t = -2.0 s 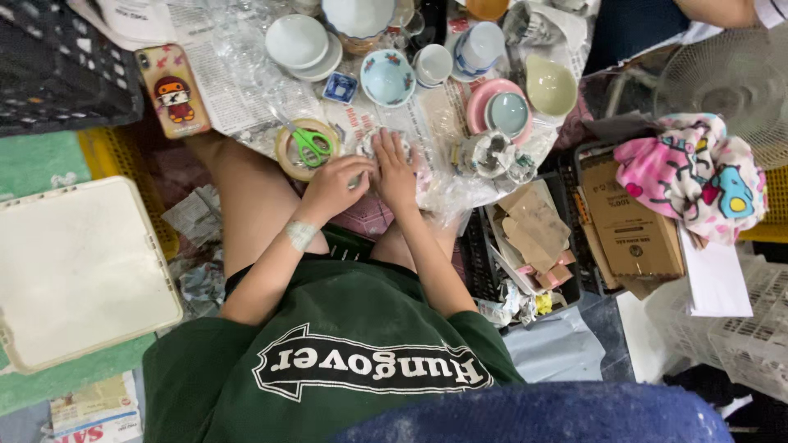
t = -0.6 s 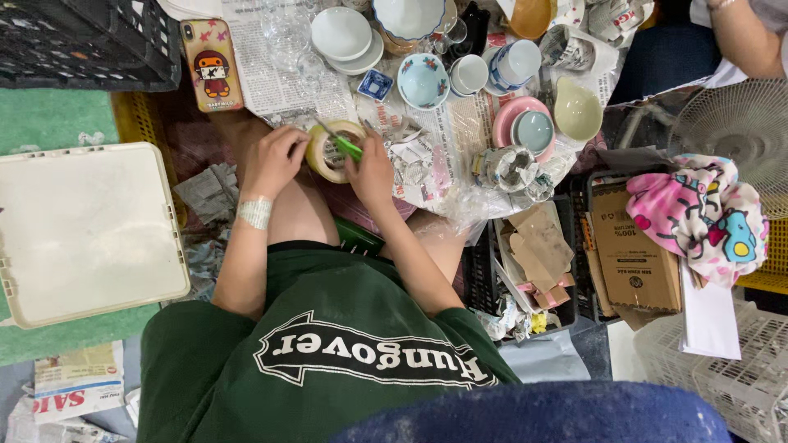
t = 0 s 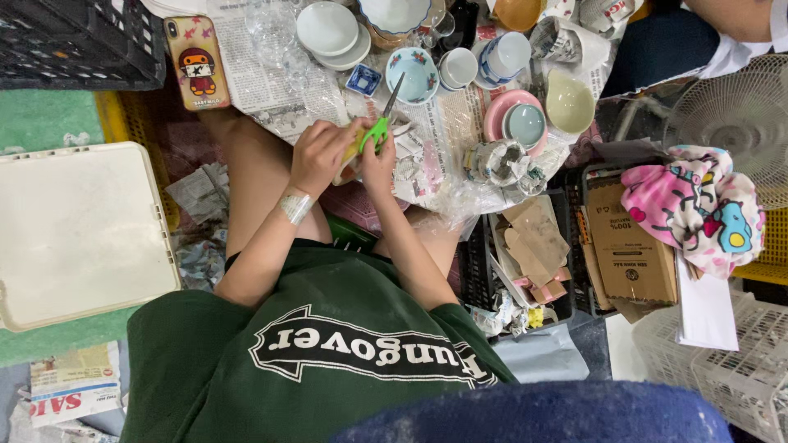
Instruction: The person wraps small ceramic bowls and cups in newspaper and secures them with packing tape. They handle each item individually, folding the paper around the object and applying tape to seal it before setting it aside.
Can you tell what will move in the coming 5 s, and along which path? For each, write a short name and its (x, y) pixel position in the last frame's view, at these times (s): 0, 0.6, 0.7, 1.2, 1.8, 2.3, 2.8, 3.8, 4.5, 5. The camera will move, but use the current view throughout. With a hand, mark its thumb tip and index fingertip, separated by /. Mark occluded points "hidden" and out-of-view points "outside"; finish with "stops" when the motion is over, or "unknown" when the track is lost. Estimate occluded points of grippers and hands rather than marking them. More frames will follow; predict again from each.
green-handled scissors: (380, 123) (367, 139) (364, 152) (407, 178) (376, 168) (373, 164) (380, 172) (359, 175) (336, 128) (433, 182)
roll of packing tape: (348, 153) (322, 167) (328, 162) (349, 134) (355, 135) (352, 136) (350, 142) (325, 173) (317, 145) (323, 143)
left hand: (345, 141)/(356, 127) (314, 124)/(320, 124) (329, 129)/(335, 126) (338, 126)/(346, 116) (349, 124)/(356, 114) (343, 126)/(351, 118) (337, 113)/(342, 107) (255, 96)/(261, 87) (241, 90)/(216, 67) (336, 122)/(314, 89)
right hand: (369, 137)/(376, 120) (358, 153)/(363, 148) (357, 153)/(361, 148) (398, 189)/(400, 171) (374, 188)/(387, 152) (377, 179)/(381, 159) (371, 192)/(385, 160) (346, 179)/(365, 162) (332, 141)/(352, 116) (421, 184)/(446, 181)

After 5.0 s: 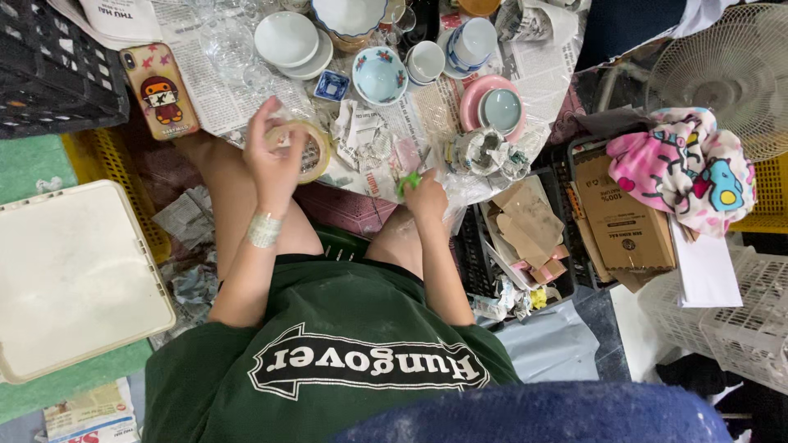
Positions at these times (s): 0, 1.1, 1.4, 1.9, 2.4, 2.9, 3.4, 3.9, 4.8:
newspaper-wrapped ceramic bundle: (363, 135) (363, 135) (371, 136) (377, 141) (369, 139) (367, 135) (369, 134) (375, 137) (380, 142)
left hand: (303, 130)/(276, 100) (342, 136)/(321, 82) (358, 143)/(342, 113) (360, 141)/(364, 116) (369, 176)/(365, 146) (366, 175)/(369, 143) (370, 169)/(365, 138) (369, 174)/(364, 138) (387, 164)/(356, 117)
right hand: (405, 179)/(431, 173) (412, 157)/(414, 157) (395, 161)/(390, 158) (395, 159)/(392, 159) (374, 134)/(383, 139) (368, 137)/(378, 140) (377, 137)/(391, 131) (395, 147)/(399, 142) (395, 159)/(420, 135)

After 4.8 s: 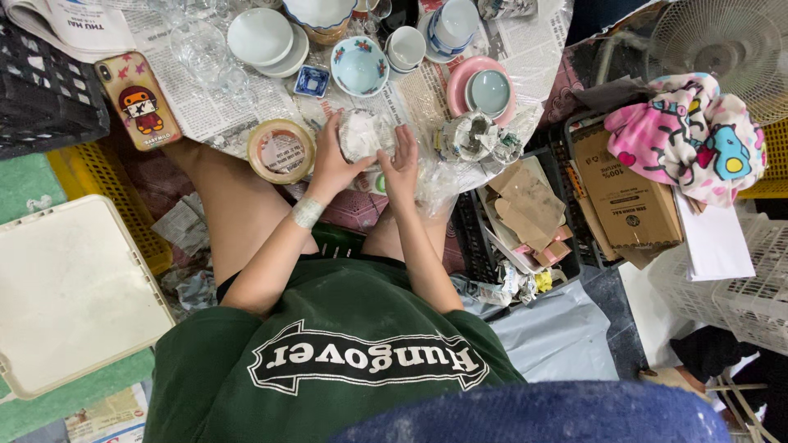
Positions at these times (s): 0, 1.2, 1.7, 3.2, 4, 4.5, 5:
newspaper-wrapped ceramic bundle: (362, 135) (393, 121) (422, 108) hidden hidden hidden hidden
newspaper sheet with blue headline: hidden hidden hidden outside outside (324, 51) (333, 58)
left hand: (372, 157)/(336, 111) (373, 150)/(363, 129) (352, 155)/(351, 143) (162, 117)/(156, 113) (186, 72)/(185, 62) (358, 114)/(351, 72) (270, 80)/(244, 53)
right hand: (380, 152)/(405, 125) (412, 138)/(410, 130) (424, 118)/(416, 108) outside outside (387, 107)/(389, 77) (494, 110)/(498, 95)

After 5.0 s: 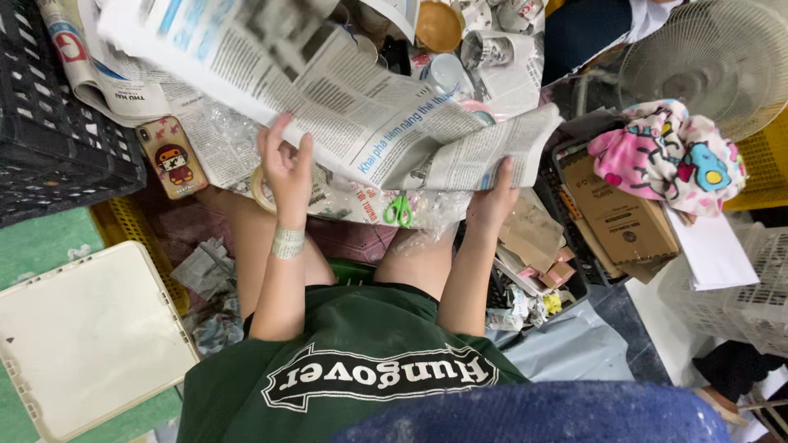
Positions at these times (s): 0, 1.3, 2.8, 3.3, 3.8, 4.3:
newspaper sheet with blue headline: (363, 117) (395, 185) (384, 269) (370, 205) (387, 194) (389, 209)
torn newspaper sheet: hidden hidden (304, 222) (348, 104) (222, 60) (222, 60)
left hand: (309, 136)/(287, 113) (388, 172)/(378, 159) (296, 154)/(294, 132) (304, 157)/(286, 115) (250, 73)/(191, 21) (371, 201)/(370, 195)
right hand: (507, 163)/(510, 149) (471, 175)/(500, 154) (332, 201)/(338, 168) (392, 110)/(389, 110) (439, 147)/(440, 139) (459, 158)/(462, 154)

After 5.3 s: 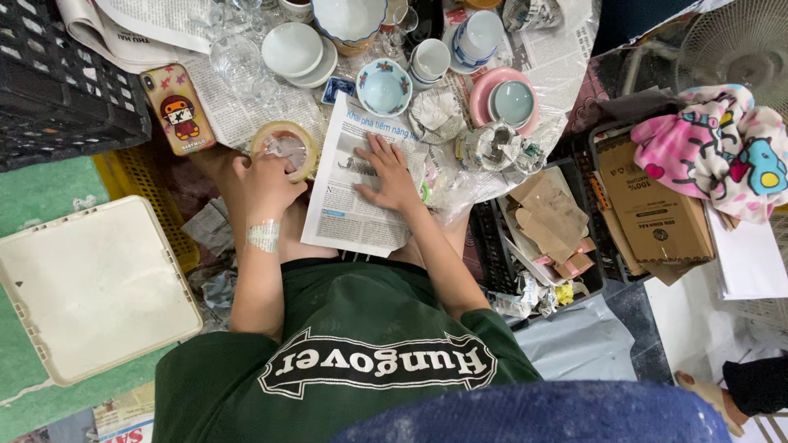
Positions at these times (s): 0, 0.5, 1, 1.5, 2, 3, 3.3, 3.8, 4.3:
light blue floral bowl: (384, 87) (384, 87) (399, 84) (376, 158) (372, 166) (372, 150) stops
newspaper sheet with blue headline: (363, 178) (363, 180) (358, 169) (364, 171) (364, 171) (362, 137) stops
left hand: (308, 185)/(293, 177) (371, 186)/(364, 153) (366, 187)/(361, 155) (353, 183)/(346, 144) (368, 195)/(360, 136) (349, 165)/(349, 157) (368, 193)/(370, 169) (362, 186)/(367, 172) (355, 199)/(328, 189)
right hand: (357, 187)/(359, 150) (375, 150)/(389, 116) (409, 100)/(408, 91) (395, 163)/(392, 160) (402, 203)/(395, 192) (395, 159)/(403, 155) (392, 161)/(404, 154) (375, 192)/(369, 168) (375, 189)/(369, 175)

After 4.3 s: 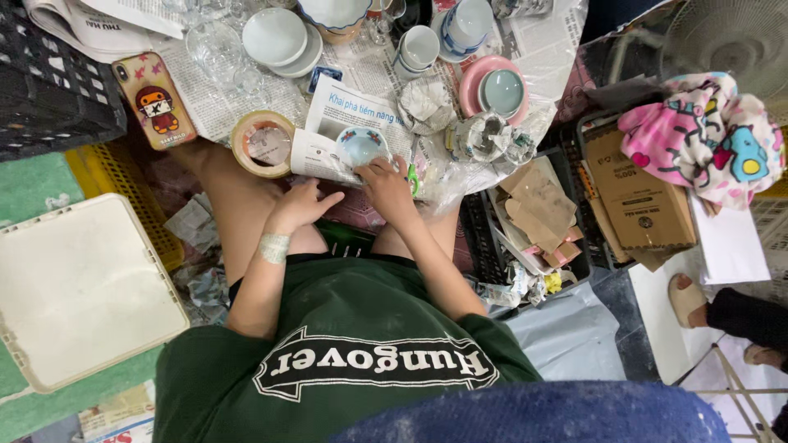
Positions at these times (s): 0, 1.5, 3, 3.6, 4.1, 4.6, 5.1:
light blue floral bowl: (362, 150) (363, 151) (351, 143) (351, 140) (346, 145) stops
newspaper sheet with blue headline: (347, 129) (356, 125) (354, 123) (360, 118) (343, 133) stops
left hand: (345, 194)/(317, 184) (334, 175)/(322, 162) (332, 142)/(332, 138) (360, 171)/(334, 137) (356, 167)/(334, 141) (356, 170)/(324, 124) (334, 138)/(329, 124)
right hand: (365, 184)/(359, 169) (359, 187)/(354, 170) (352, 180)/(343, 169) (384, 120)/(405, 89) (359, 147)/(351, 134) (356, 150)/(349, 133) (348, 159)/(345, 135)

